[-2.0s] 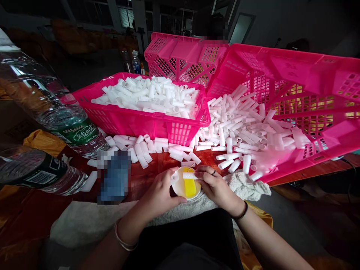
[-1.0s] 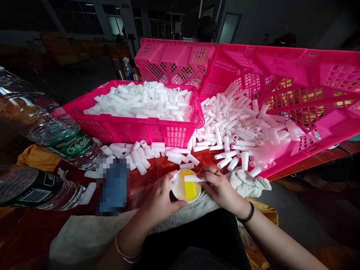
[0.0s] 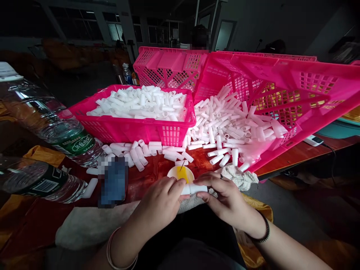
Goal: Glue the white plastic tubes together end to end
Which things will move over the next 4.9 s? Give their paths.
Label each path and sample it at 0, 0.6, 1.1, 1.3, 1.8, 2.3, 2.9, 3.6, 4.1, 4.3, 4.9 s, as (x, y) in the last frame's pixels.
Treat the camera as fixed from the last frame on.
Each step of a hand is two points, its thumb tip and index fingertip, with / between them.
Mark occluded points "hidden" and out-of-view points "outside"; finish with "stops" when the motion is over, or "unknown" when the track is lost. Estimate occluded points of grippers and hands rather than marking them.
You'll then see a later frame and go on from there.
long white plastic tube: (198, 189) (253, 182) hidden hidden hidden hidden hidden hidden hidden hidden hidden
long white plastic tube: hidden hidden (211, 151) (191, 173) (188, 175) (188, 176) (188, 176) (204, 202) (237, 222) hidden hidden
short white plastic tube: hidden hidden (147, 180) (150, 191) (169, 178) (169, 179) (170, 178) (195, 206) (220, 224) hidden hidden
left hand: (182, 192)/(184, 185) (138, 172)/(145, 167) (149, 183)/(151, 178) (144, 194)/(156, 184) (180, 200)/(172, 170) (180, 198)/(174, 172) (179, 197)/(174, 171) (201, 210)/(198, 214) (208, 233)/(206, 212) (136, 174)/(140, 168) (147, 168)/(149, 163)
right hand: (202, 192)/(196, 187) (249, 184)/(243, 183) (208, 155)/(204, 150) (199, 178)/(190, 166) (192, 177)/(187, 172) (193, 180)/(187, 178) (193, 180)/(189, 177) (206, 192)/(206, 204) (237, 214)/(241, 224) (239, 186)/(242, 184) (201, 178)/(202, 176)

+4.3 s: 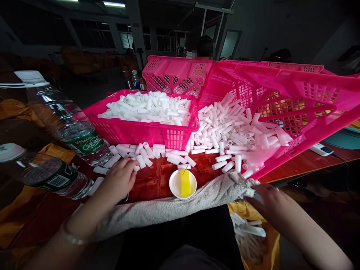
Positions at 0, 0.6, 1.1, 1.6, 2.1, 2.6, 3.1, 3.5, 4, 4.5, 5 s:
long white plastic tube: hidden (198, 179) (191, 182) (191, 183) (192, 183) (196, 178) (209, 203) (235, 221) (271, 219) hidden hidden
short white plastic tube: hidden (152, 163) (171, 181) (171, 181) (171, 181) (172, 179) (197, 209) (221, 223) (258, 225) hidden hidden
long white plastic tube: hidden hidden hidden hidden hidden hidden hidden hidden hidden (211, 163) (192, 185)
left hand: (140, 174)/(144, 168) (151, 169)/(153, 164) (182, 204)/(175, 173) (183, 201)/(177, 174) (182, 200)/(177, 173) (173, 182)/(176, 175) (205, 213)/(201, 219) (225, 234)/(224, 232) (145, 168)/(152, 158) (143, 161)/(148, 161) (149, 193)/(157, 189)
right hand: (242, 192)/(245, 190) (203, 182)/(205, 180) (196, 184)/(191, 178) (196, 187)/(193, 185) (196, 185)/(192, 178) (201, 182)/(201, 176) (214, 196)/(212, 209) (233, 210)/(235, 227) (255, 204)/(257, 202) (209, 167)/(204, 162) (197, 188)/(189, 185)

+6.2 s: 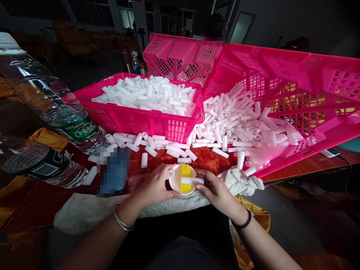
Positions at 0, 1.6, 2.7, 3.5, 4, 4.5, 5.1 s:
long white plastic tube: (220, 153) (223, 153) (192, 180) (193, 183) (197, 178) (206, 196) hidden
short white plastic tube: (145, 160) (147, 158) (173, 176) (173, 176) (174, 176) (196, 200) hidden
left hand: (180, 196)/(177, 169) (149, 158)/(143, 152) (180, 195)/(177, 168) (180, 194)/(176, 167) (172, 179)/(176, 170) (195, 200)/(193, 198) (152, 155)/(153, 151)
right hand: (197, 185)/(193, 177) (230, 160)/(229, 161) (197, 184)/(194, 181) (198, 188)/(194, 180) (201, 184)/(201, 179) (201, 182)/(202, 196) (238, 153)/(242, 155)

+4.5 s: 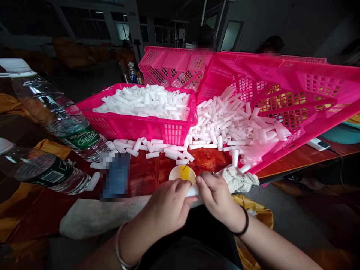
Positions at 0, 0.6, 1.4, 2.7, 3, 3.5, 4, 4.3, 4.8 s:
long white plastic tube: hidden (231, 148) (192, 174) (190, 185) (193, 176) (208, 197) (251, 228) hidden hidden
short white plastic tube: hidden (154, 154) (171, 177) (171, 175) (174, 175) (197, 203) (236, 229) hidden hidden
long white plastic tube: hidden hidden hidden hidden hidden hidden hidden (195, 146) (195, 175)
left hand: (193, 197)/(191, 195) (152, 158)/(153, 155) (179, 197)/(174, 169) (182, 196)/(176, 170) (173, 178)/(175, 173) (203, 207)/(199, 213) (176, 178)/(175, 166) (148, 149)/(146, 143) (152, 176)/(157, 174)
right hand: (197, 179)/(199, 192) (233, 151)/(237, 154) (195, 176)/(190, 174) (195, 189)/(190, 188) (197, 180)/(197, 175) (210, 190)/(210, 202) (239, 207)/(244, 217) (201, 149)/(195, 147) (200, 179)/(196, 172)

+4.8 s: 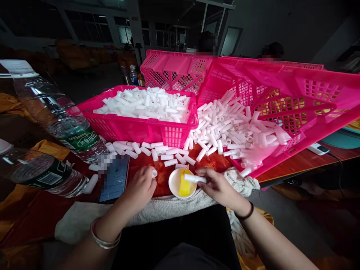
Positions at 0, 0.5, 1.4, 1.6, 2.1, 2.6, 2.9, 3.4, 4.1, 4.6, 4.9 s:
long white plastic tube: (195, 178) (193, 177) (191, 187) (190, 188) (190, 187) (190, 187) (197, 179) (205, 203) (272, 238) hidden hidden
short white plastic tube: (154, 173) (173, 179) (171, 179) (171, 180) (171, 178) (171, 178) (175, 178) (194, 206) (254, 236) hidden hidden
long white plastic tube: hidden hidden hidden hidden hidden hidden hidden hidden hidden (210, 153) (196, 180)
short white plastic tube: hidden hidden hidden hidden hidden hidden hidden hidden hidden (162, 170) (154, 180)
left hand: (151, 180)/(156, 178) (182, 201)/(177, 174) (182, 198)/(177, 173) (182, 198)/(177, 173) (183, 199)/(177, 173) (183, 200)/(177, 174) (174, 182)/(177, 177) (194, 207)/(194, 209) (189, 192)/(195, 181) (162, 173)/(167, 168) (158, 181)/(160, 178)
right hand: (200, 183)/(196, 175) (195, 181)/(190, 175) (196, 190)/(191, 189) (196, 190)/(192, 184) (197, 192)/(192, 190) (198, 194)/(193, 194) (201, 184)/(202, 179) (202, 192)/(204, 203) (256, 229)/(259, 230) (211, 156)/(207, 155) (202, 183)/(192, 170)

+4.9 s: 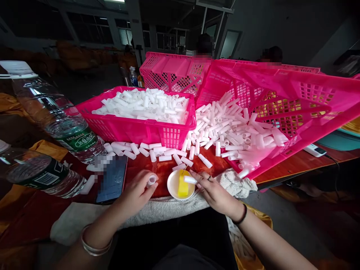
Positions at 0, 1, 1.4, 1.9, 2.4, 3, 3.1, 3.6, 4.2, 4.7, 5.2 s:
long white plastic tube: (193, 181) (189, 186) (187, 189) (189, 188) (194, 181) (201, 199) (205, 205) hidden hidden hidden hidden
short white plastic tube: (151, 181) (169, 181) (169, 181) (169, 181) (169, 180) (190, 201) (193, 208) hidden hidden hidden hidden
long white plastic tube: hidden hidden hidden hidden hidden hidden hidden hidden (190, 176) (188, 180) (187, 187)
short white plastic tube: hidden hidden hidden hidden hidden hidden hidden (169, 156) (156, 188) (157, 187) (165, 188)
left hand: (155, 182)/(158, 179) (179, 201)/(174, 174) (180, 203)/(175, 176) (179, 201)/(175, 175) (173, 185)/(173, 177) (190, 204)/(189, 200) (197, 212)/(197, 213) (167, 158)/(171, 157) (154, 191)/(158, 186) (155, 191)/(160, 189) (170, 197)/(170, 184)
right hand: (199, 185)/(190, 171) (193, 191)/(189, 189) (192, 193)/(187, 191) (193, 193)/(191, 188) (198, 186)/(199, 183) (200, 188)/(204, 202) (201, 193)/(206, 211) (214, 178)/(217, 186) (195, 180)/(188, 172) (193, 180)/(190, 179) (192, 191)/(188, 188)

